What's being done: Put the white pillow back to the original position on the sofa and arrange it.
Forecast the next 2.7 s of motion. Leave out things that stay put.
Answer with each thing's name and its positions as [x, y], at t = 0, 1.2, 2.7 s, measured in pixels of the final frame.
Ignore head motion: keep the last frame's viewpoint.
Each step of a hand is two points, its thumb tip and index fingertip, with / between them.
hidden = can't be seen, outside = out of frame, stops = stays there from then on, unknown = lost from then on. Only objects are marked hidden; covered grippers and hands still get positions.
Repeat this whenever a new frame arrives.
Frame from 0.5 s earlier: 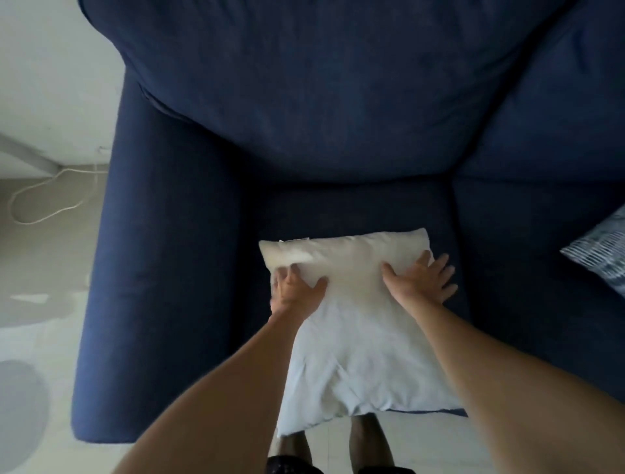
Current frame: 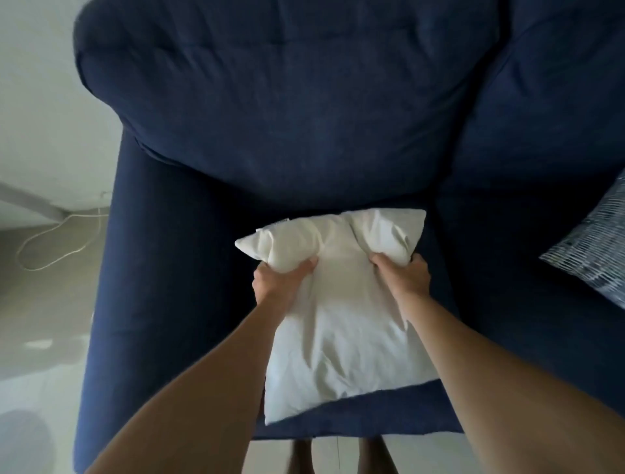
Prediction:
white pillow: [344, 308] [308, 187] [310, 192]
left hand: [318, 256]/[281, 263] [247, 179]/[238, 192] [271, 192]/[260, 176]
right hand: [373, 252]/[394, 252] [389, 171]/[381, 183] [335, 190]/[346, 165]

